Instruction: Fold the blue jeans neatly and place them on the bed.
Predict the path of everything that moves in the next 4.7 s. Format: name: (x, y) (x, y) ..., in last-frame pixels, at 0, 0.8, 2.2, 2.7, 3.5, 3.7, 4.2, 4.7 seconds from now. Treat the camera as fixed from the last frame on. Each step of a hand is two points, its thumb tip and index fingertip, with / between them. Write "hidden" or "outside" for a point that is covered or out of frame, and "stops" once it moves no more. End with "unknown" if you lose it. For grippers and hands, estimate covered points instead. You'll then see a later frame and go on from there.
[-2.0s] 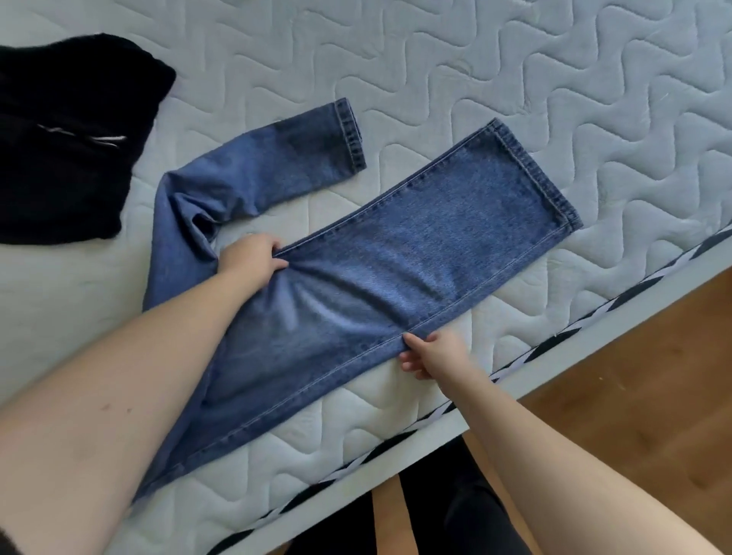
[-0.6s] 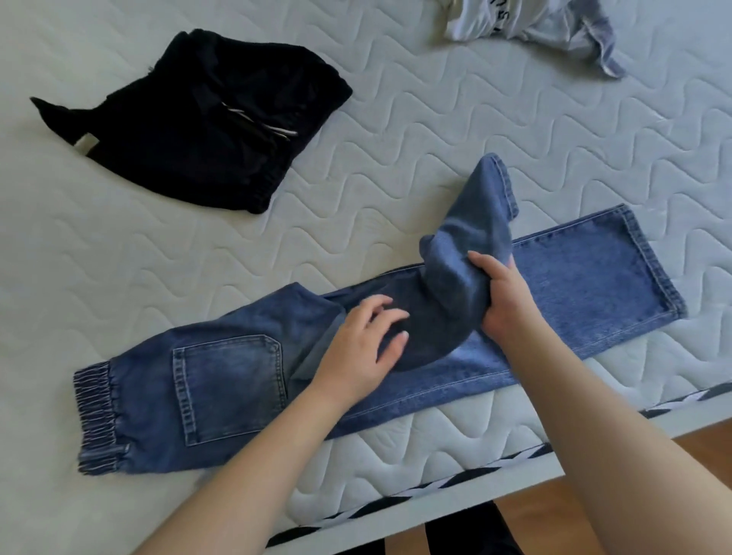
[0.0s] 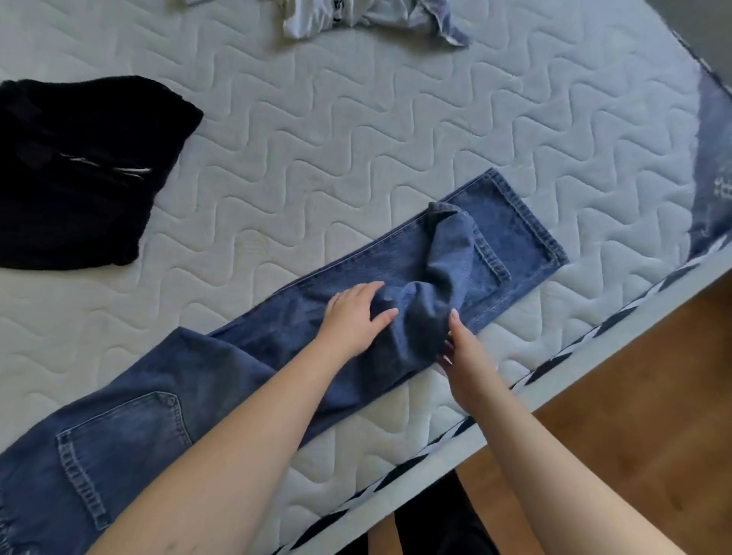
blue jeans: (280, 349) (345, 361) (400, 323) (352, 340) (300, 363) (297, 368) (299, 368) (294, 365)
left hand: (393, 307)/(378, 279) (417, 254)/(415, 230) (488, 172)/(482, 164) (392, 250)/(383, 238) (295, 302)/(286, 290) (288, 295)/(282, 294) (289, 312)/(274, 313) (244, 340)/(231, 333)
right hand: (447, 311)/(432, 318) (551, 264)/(548, 259) (539, 265)/(538, 265) (495, 290)/(490, 299) (384, 344)/(383, 342) (386, 347)/(390, 353) (362, 381)/(363, 391) (330, 393)/(331, 402)

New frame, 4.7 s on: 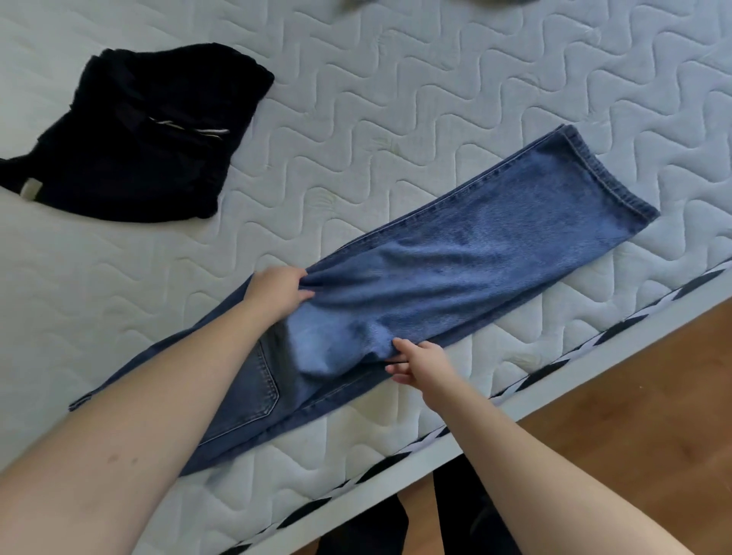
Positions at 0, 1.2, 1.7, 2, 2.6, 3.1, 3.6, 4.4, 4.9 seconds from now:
blue jeans: (360, 315) (344, 327) (342, 330) (332, 332) (322, 337) (317, 342) (342, 331) (365, 325) (404, 313)
left hand: (313, 289)/(300, 284) (249, 385)/(246, 382) (216, 473)/(205, 435) (177, 457)/(175, 454) (130, 459)/(106, 460) (101, 457)/(92, 455) (187, 436)/(170, 403) (385, 273)/(378, 241) (452, 223)/(439, 226)
right hand: (395, 341)/(397, 350) (347, 389)/(347, 399) (304, 424)/(307, 415) (285, 404)/(283, 412) (283, 426)/(288, 430) (324, 409)/(322, 420) (377, 369)/(381, 376) (503, 282)/(507, 289) (527, 268)/(530, 270)

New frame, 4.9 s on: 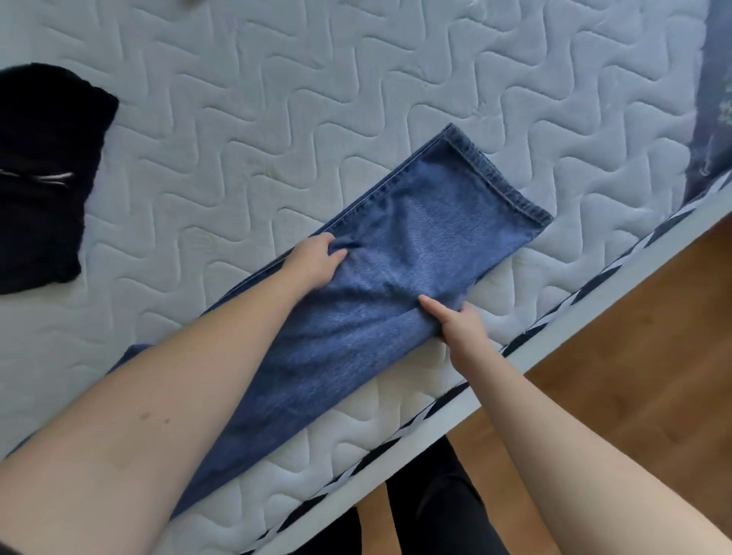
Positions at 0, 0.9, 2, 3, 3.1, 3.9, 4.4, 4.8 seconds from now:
blue jeans: (297, 360) (335, 324) (346, 314) (353, 306) (354, 304) (297, 341) (264, 360) (252, 374)
left hand: (344, 250)/(333, 252) (419, 155)/(408, 163) (452, 131)/(442, 136) (479, 121)/(478, 120) (479, 124)/(477, 115) (302, 262)/(297, 255) (203, 306)/(197, 314) (161, 357)/(162, 347)
right hand: (419, 296)/(428, 292) (528, 222)/(545, 207) (536, 212)/(540, 214) (530, 213)/(552, 203) (534, 205)/(554, 200) (417, 304)/(422, 321) (339, 379)/(340, 390) (228, 458)/(238, 467)

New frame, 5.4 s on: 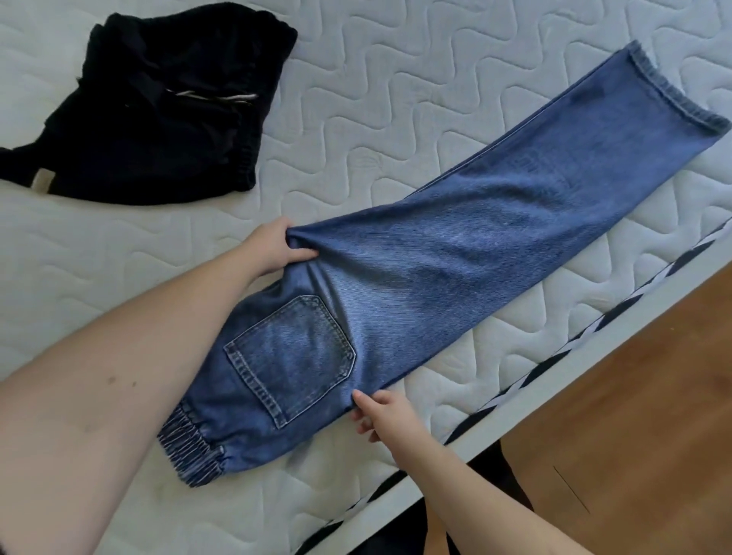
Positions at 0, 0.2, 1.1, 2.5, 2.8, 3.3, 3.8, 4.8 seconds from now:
blue jeans: (429, 269) (432, 265) (407, 282) (390, 287) (384, 292) (393, 299) (402, 285) (416, 288)
left hand: (316, 255)/(297, 241) (314, 257)/(297, 250) (238, 313)/(230, 310) (194, 399)/(172, 390) (191, 398)/(164, 379) (269, 296)/(253, 273) (300, 254)/(294, 254) (333, 344)/(331, 313)
right hand: (354, 393)/(356, 408) (358, 397)/(359, 413) (333, 398)/(340, 413) (284, 444)/(289, 459) (283, 439)/(289, 470) (337, 260)/(338, 251) (377, 225)/(372, 209) (358, 308)/(337, 285)

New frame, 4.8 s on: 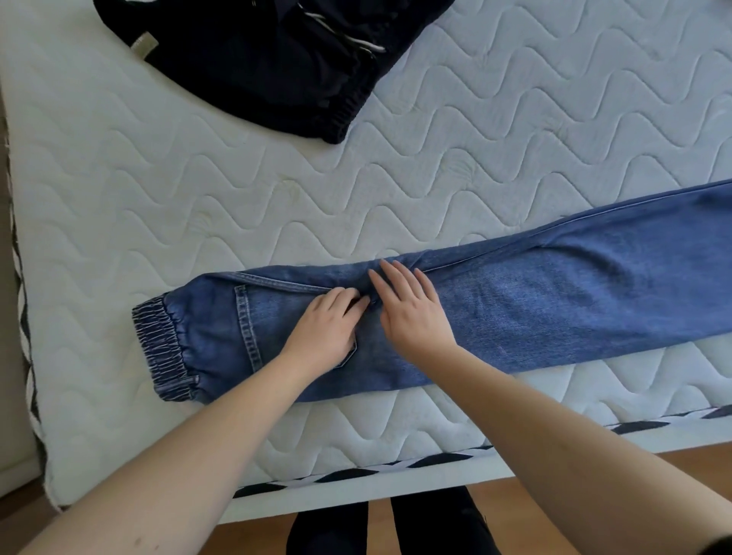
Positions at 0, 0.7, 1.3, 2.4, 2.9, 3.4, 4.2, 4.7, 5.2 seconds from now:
blue jeans: (452, 315) (454, 317) (447, 311) (444, 315) (446, 317) (446, 315) (443, 313) (440, 314) (438, 309)
left hand: (348, 329)/(359, 299) (383, 307)/(368, 297) (388, 237)/(380, 256) (376, 274)/(367, 257) (375, 257)/(374, 255) (378, 231)/(378, 232) (338, 237)/(342, 251) (330, 247)/(338, 244) (311, 251)/(318, 257)
right hand: (388, 307)/(378, 276) (505, 253)/(496, 262) (489, 228)/(491, 231) (477, 234)/(477, 242) (476, 229)/(480, 240) (450, 208)/(457, 226) (399, 230)/(401, 232) (400, 231)/(400, 234) (408, 217)/(411, 222)

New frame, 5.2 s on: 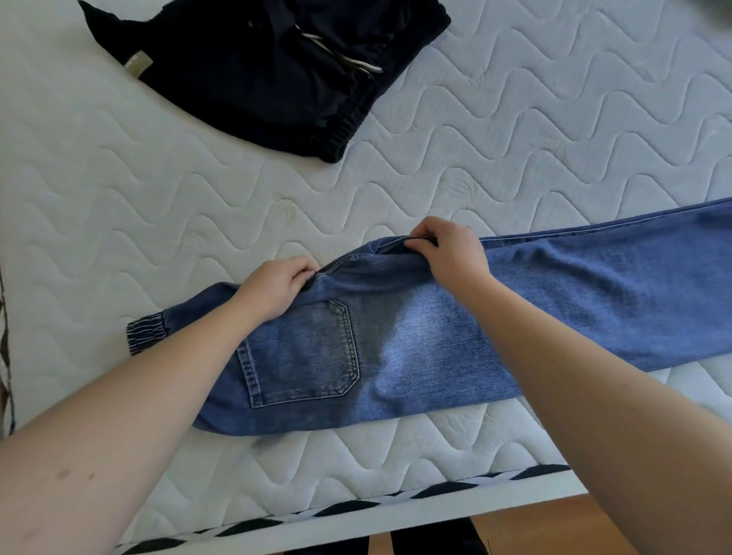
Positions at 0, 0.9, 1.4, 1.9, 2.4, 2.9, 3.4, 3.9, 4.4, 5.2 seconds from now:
blue jeans: (440, 332) (431, 326) (434, 326) (448, 329) (448, 335) (460, 345) (437, 342) (428, 340) (430, 343) (464, 327)
left hand: (309, 272)/(316, 278) (210, 298)/(205, 307) (235, 278)/(233, 274) (375, 254)/(383, 243) (380, 272)/(382, 260) (377, 338)/(388, 313) (294, 306)/(289, 293) (276, 291)/(286, 264) (378, 315)/(368, 298) (413, 309)/(398, 297)
right hand: (409, 238)/(411, 243) (419, 233)/(419, 240) (410, 233)/(408, 222) (443, 258)/(442, 241) (477, 261)/(473, 252) (407, 302)/(404, 275) (383, 309)/(370, 273) (376, 328)/(372, 289) (466, 276)/(467, 266) (522, 248)/(513, 247)

